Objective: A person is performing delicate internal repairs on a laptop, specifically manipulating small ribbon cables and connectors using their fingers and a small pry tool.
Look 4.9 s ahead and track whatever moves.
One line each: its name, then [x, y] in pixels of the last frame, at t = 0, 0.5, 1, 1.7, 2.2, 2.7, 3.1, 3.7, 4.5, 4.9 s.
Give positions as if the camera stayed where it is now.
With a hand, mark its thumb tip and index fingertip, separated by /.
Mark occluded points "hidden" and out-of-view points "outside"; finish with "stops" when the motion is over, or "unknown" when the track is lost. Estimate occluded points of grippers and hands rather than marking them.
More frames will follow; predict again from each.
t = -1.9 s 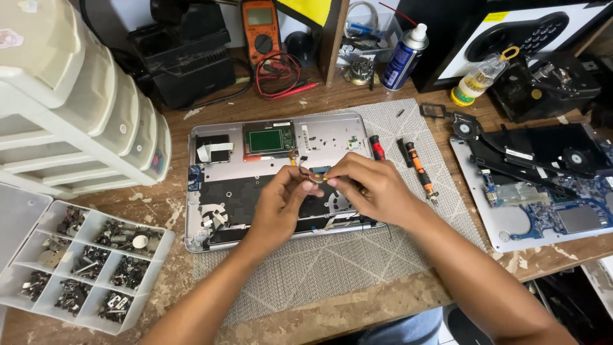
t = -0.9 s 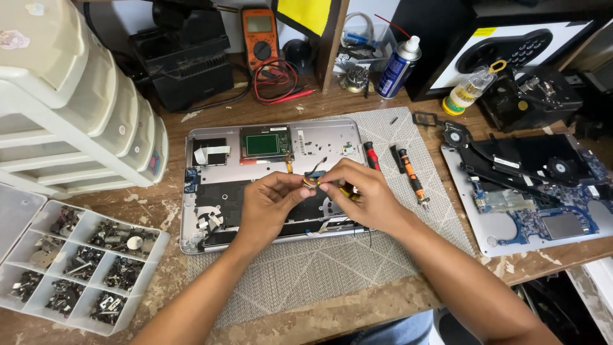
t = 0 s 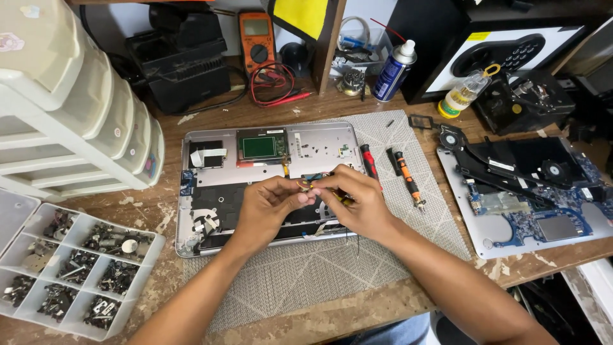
yellow toothbrush: [343, 197] [346, 201] [344, 198] [344, 201] [347, 197] [344, 204] [355, 190] [347, 190] [348, 195] [349, 195]
right hand: [316, 188]/[312, 188] [315, 193]/[309, 192] [318, 187]/[311, 188] [322, 186]/[314, 188] [321, 181]/[316, 183] [320, 187]/[313, 190] [331, 173]/[329, 170] [324, 178]/[313, 168] [326, 181]/[319, 174] [329, 180]/[322, 175]

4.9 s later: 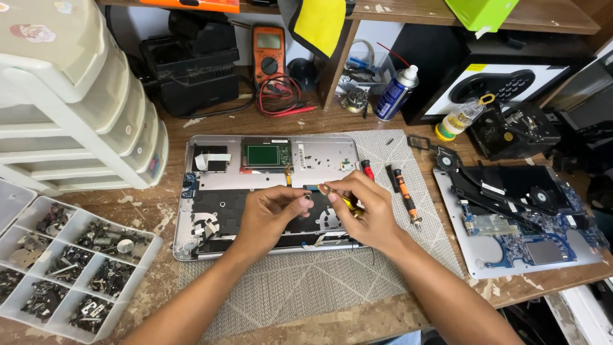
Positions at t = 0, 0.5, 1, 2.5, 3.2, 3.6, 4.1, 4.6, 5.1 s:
yellow toothbrush: [351, 207] [345, 195] [344, 200] [346, 194] stops
right hand: [332, 192]/[325, 186] [322, 204]/[318, 207] [320, 208]/[317, 212] [325, 201]/[319, 208] [323, 202]/[318, 207] [330, 199]/[322, 205] [327, 202]/[319, 209] stops

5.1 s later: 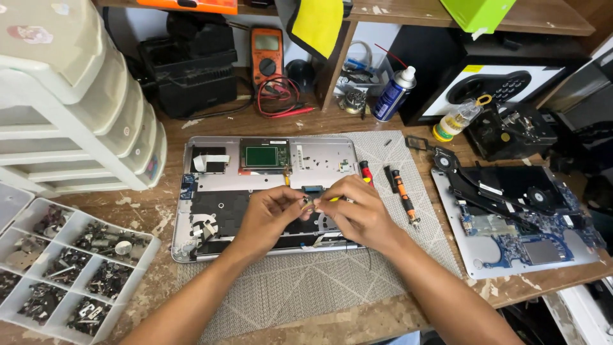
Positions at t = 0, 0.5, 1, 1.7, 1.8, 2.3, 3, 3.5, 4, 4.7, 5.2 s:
small metal connector with black cable: [307, 199] [308, 203] [308, 205] [312, 212] [309, 205] [311, 210] [310, 214] [313, 218] [312, 219] stops
left hand: [308, 204]/[312, 200] [311, 208]/[313, 202] [309, 207]/[314, 207] [316, 216]/[320, 213] [311, 211]/[316, 207] [315, 216]/[318, 212] [314, 215]/[317, 217] [314, 220]/[319, 221] stops
right hand: [324, 205]/[316, 212] [329, 201]/[322, 211] [327, 205]/[322, 213] [324, 211]/[320, 217] [328, 205]/[324, 213] [337, 194]/[330, 197] [326, 199]/[314, 204] [334, 198]/[321, 203] [333, 200]/[317, 208] [330, 203]/[312, 212] [332, 206]/[313, 216]

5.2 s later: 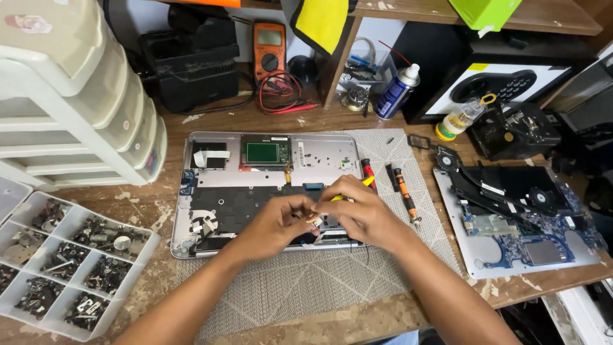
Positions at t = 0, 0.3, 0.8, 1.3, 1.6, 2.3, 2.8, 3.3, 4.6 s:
yellow toothbrush: [343, 196] [341, 200] [345, 197] [351, 197] [348, 202] [349, 206] [345, 219] [342, 230] [349, 221]
small metal connector with black cable: [316, 221] [317, 225] [312, 218] [312, 211] [312, 208] [302, 201] [305, 203] [308, 212] [301, 198]
left hand: [318, 222]/[321, 221] [318, 226]/[318, 226] [316, 222]/[318, 223] [310, 217]/[315, 213] [312, 214]/[309, 211] [299, 205]/[297, 207] [304, 205]/[302, 203] [306, 211]/[301, 214] [304, 204]/[297, 207]
right hand: [333, 205]/[313, 215] [330, 210]/[311, 221] [330, 207]/[319, 216] [332, 194]/[323, 197] [323, 199]/[318, 198] [325, 196]/[323, 198] [324, 206]/[328, 213] [315, 213]/[322, 219] [329, 196]/[332, 200]

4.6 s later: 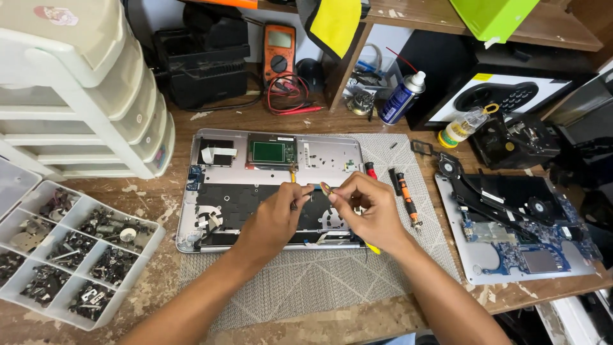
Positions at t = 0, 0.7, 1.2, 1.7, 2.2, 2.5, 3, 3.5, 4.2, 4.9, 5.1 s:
yellow toothbrush: [351, 220] [349, 213] [350, 210] [348, 207] [344, 215] [344, 216] [358, 206] [356, 192] [360, 200] [356, 223] [354, 222]
small metal connector with black cable: [306, 196] [315, 199] [315, 201] [314, 202] [309, 200] [309, 202] [311, 196] [315, 202] [317, 199] [317, 211] [316, 211]
left hand: [309, 201]/[302, 204] [313, 202]/[301, 195] [309, 197]/[299, 192] [310, 200]/[299, 198] [310, 206]/[300, 196] [305, 210]/[298, 196] [306, 201]/[301, 181] [310, 202]/[307, 186] [311, 197]/[317, 192] [314, 210]/[313, 210] [313, 211]/[312, 210]
right hand: [333, 195]/[336, 199] [330, 201]/[324, 204] [334, 199]/[328, 205] [330, 201]/[323, 203] [324, 207]/[320, 211] [324, 212]/[320, 216] [338, 200]/[338, 205] [337, 202]/[324, 206] [333, 195]/[330, 186] [322, 215]/[320, 221] [321, 211]/[319, 220]

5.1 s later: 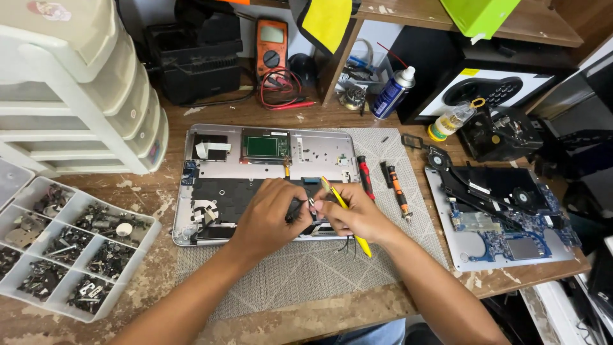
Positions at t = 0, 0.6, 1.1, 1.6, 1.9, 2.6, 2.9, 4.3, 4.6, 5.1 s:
left hand: [307, 203]/[306, 202] [306, 200]/[308, 199] [312, 203]/[313, 196] [306, 200]/[315, 195] [306, 201]/[316, 196] [318, 207]/[317, 195] [316, 205]/[316, 196] stops

